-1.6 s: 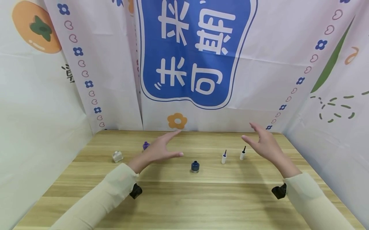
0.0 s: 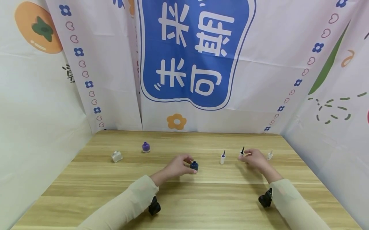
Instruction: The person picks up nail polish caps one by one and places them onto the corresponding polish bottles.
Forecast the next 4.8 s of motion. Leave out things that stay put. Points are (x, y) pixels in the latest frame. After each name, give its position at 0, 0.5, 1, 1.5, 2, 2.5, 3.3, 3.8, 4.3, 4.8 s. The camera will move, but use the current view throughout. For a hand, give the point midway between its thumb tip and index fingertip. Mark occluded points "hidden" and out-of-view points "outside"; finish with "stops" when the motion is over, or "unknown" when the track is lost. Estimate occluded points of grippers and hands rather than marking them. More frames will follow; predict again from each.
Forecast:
dark blue nail polish bottle: (194, 167) (194, 166) (194, 166) (194, 165) (193, 162) (188, 160) (184, 159) (183, 160) stops
white cap with dark blue brush: (242, 155) (241, 154) (241, 154) (243, 154) (244, 148) (241, 144) (217, 148) (207, 153) (204, 155) (202, 156)
left hand: (190, 166) (190, 168) (190, 168) (190, 168) (188, 165) (183, 163) (180, 162) (179, 163) stops
right hand: (237, 155) (236, 156) (234, 158) (237, 158) (236, 153) (233, 148) (210, 153) (199, 156) (197, 159) (195, 160)

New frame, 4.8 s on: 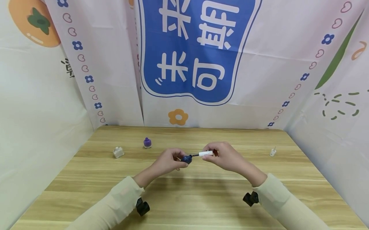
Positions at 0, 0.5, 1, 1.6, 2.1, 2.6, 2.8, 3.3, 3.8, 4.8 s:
white cap with dark blue brush: (205, 153) (201, 153) (198, 153) (196, 153) (196, 152) stops
right hand: (197, 157) (193, 156) (190, 156) (188, 156) (189, 158) (187, 154) stops

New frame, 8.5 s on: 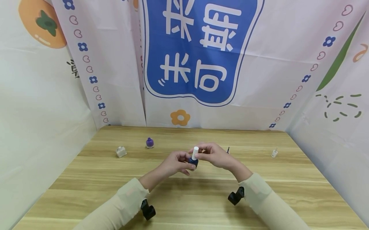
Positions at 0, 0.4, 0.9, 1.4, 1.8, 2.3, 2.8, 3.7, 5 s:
dark blue nail polish bottle: (194, 163) (193, 162) (194, 163) (194, 162) (193, 161) (193, 161) (194, 161) (193, 161) (190, 149)
white cap with dark blue brush: (195, 153) (195, 151) (196, 151) (195, 152) (195, 150) (195, 150) (195, 151) (195, 151) (192, 140)
left hand: (190, 164) (190, 163) (190, 163) (190, 163) (190, 162) (190, 162) (190, 162) (190, 162) (188, 150)
right hand: (187, 154) (188, 154) (188, 155) (188, 152) (189, 153) (189, 152) (187, 152) (188, 153) (187, 142)

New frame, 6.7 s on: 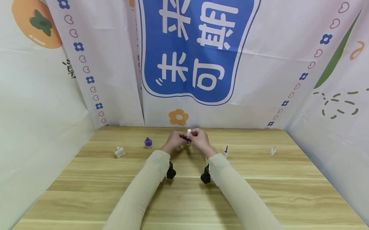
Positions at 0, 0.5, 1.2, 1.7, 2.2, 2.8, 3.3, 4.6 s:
left hand: (185, 140) (184, 142) (184, 142) (184, 141) (177, 136) (165, 135) (149, 134) (143, 141)
right hand: (184, 134) (183, 135) (182, 135) (183, 134) (185, 135) (193, 140) (209, 143) (222, 152)

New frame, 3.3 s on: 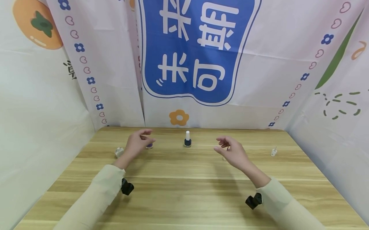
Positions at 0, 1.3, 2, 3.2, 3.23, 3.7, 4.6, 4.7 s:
purple nail polish bottle: (149, 144) (149, 143) (148, 143) (151, 141) (151, 141) (156, 142) (175, 154) (177, 155)
white cap with purple brush: (226, 154) (226, 154) (226, 155) (229, 154) (229, 154) (228, 154) (217, 153) (215, 152)
left hand: (149, 135) (144, 142) (145, 145) (148, 144) (148, 144) (152, 146) (170, 158) (173, 159)
right hand: (210, 144) (223, 153) (220, 157) (221, 157) (221, 157) (220, 158) (210, 157) (210, 157)

